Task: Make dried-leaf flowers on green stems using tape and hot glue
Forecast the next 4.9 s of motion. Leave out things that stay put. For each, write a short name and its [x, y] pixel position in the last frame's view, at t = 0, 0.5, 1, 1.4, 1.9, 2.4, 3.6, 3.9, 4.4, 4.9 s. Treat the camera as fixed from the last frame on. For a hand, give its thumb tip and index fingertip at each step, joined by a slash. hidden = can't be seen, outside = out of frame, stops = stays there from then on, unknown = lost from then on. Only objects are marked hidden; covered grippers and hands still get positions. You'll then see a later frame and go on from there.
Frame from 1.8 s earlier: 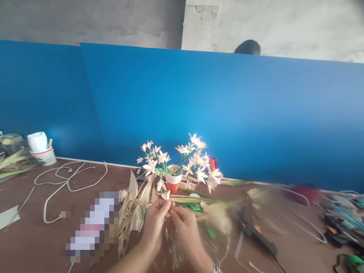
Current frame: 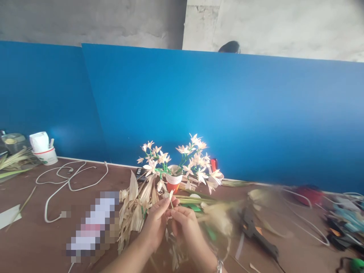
left hand: [170, 198]/[175, 200] [170, 200]/[173, 202] [170, 201]/[173, 204] [171, 203]/[173, 206] [172, 206]/[173, 210] [171, 203]/[173, 203] [171, 202]/[174, 206] [172, 201]/[174, 204] [170, 197]/[175, 199] [170, 200]/[173, 203]
right hand: [170, 210]/[168, 220] [171, 213]/[167, 222] [170, 213]/[167, 222] [170, 212]/[173, 230] [169, 215]/[174, 230] [169, 207]/[168, 220] [171, 211]/[171, 222] [170, 209]/[171, 220] [173, 208]/[172, 214] [172, 211]/[173, 218]

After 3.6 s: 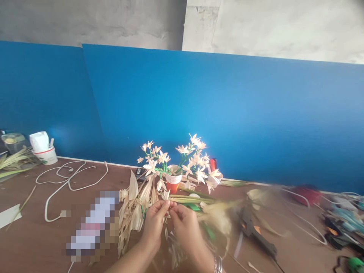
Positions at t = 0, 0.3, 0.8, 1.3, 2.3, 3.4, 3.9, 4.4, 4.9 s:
small dried-leaf flower on a stem: [166, 196] [166, 194] [169, 193] [168, 194] [172, 197] [194, 191] [198, 190] [194, 188] [194, 189]
left hand: [171, 202]/[174, 205] [171, 200]/[174, 203] [169, 197]/[174, 198] [170, 200]/[173, 203] [175, 202]/[179, 206] [195, 199]/[194, 208] [200, 204]/[198, 204] [192, 199]/[193, 200] [190, 199]/[192, 201]
right hand: [171, 210]/[171, 221] [169, 209]/[170, 219] [173, 207]/[171, 213] [172, 210]/[172, 217] [170, 210]/[170, 217] [194, 197]/[192, 202] [195, 199]/[198, 202] [203, 197]/[200, 196] [200, 198]/[201, 198]

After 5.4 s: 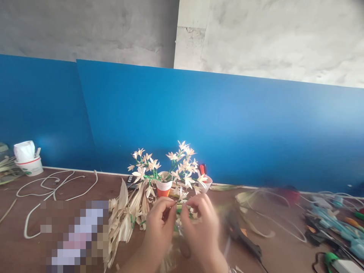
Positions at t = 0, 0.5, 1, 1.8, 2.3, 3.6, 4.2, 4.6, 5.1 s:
small dried-leaf flower on a stem: [182, 195] [182, 195] [180, 194] [181, 194] [182, 199] [186, 201] [185, 206] [181, 203] [180, 204]
black hot glue gun: [239, 232] [239, 232] [239, 232] [239, 232] [239, 232] [239, 232] [232, 223] [213, 224] [188, 225]
left hand: [176, 206]/[179, 209] [175, 207]/[179, 211] [176, 205]/[178, 207] [174, 202]/[176, 204] [179, 209]/[183, 211] [179, 209]/[185, 210] [179, 212]/[179, 217] [174, 209]/[175, 214] [173, 209]/[174, 216]
right hand: [187, 205]/[187, 208] [179, 210]/[176, 212] [192, 199]/[188, 199] [206, 213]/[210, 224] [186, 201]/[184, 201] [185, 202]/[186, 209] [226, 215]/[226, 214] unknown

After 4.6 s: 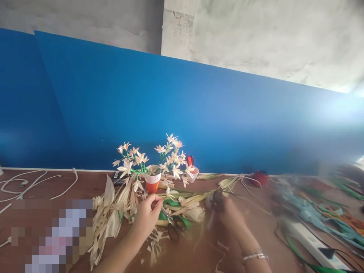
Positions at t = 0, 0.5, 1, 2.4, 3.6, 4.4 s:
black hot glue gun: [200, 209] [177, 213] stops

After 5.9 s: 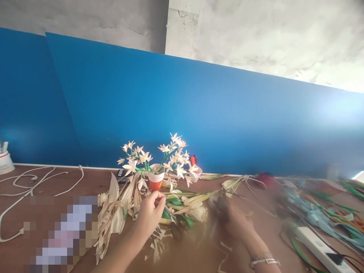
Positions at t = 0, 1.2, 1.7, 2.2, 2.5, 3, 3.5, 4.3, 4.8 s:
small dried-leaf flower on a stem: [172, 190] [177, 195] [185, 216] [171, 197] [173, 194] [172, 198] [167, 182] [163, 180] [166, 185]
green floral tape strip: [176, 202] [208, 169] [177, 223] [187, 197] [189, 202] [169, 198] [170, 195] [167, 196] [169, 194]
left hand: [166, 197]/[166, 202] [170, 201]/[171, 206] [179, 220]/[175, 223] [166, 201]/[163, 205] [167, 200]/[164, 206] [167, 199]/[166, 206] [165, 190]/[164, 194] [164, 189]/[164, 192] [163, 193]/[165, 196]

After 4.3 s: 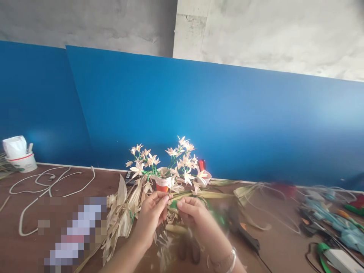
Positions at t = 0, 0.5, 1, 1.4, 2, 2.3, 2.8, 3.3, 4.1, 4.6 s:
small dried-leaf flower on a stem: [170, 185] [173, 190] [168, 185] [172, 188] [174, 188] [175, 189] [175, 189] [174, 188] [176, 191] [179, 193]
left hand: [171, 195]/[171, 198] [170, 199]/[172, 202] [168, 194]/[169, 197] [171, 197]/[172, 198] [173, 200]/[173, 199] [175, 201]/[175, 201] [175, 203]/[177, 203] [174, 201]/[175, 202] [175, 204]/[176, 208] [176, 207]/[180, 213]
right hand: [177, 202]/[185, 212] [179, 200]/[180, 211] [179, 201]/[180, 207] [174, 197]/[174, 204] [176, 195]/[175, 204] [176, 195]/[176, 203] [175, 195]/[174, 203] [175, 195]/[174, 202] [178, 199]/[176, 207] [180, 200]/[179, 210]

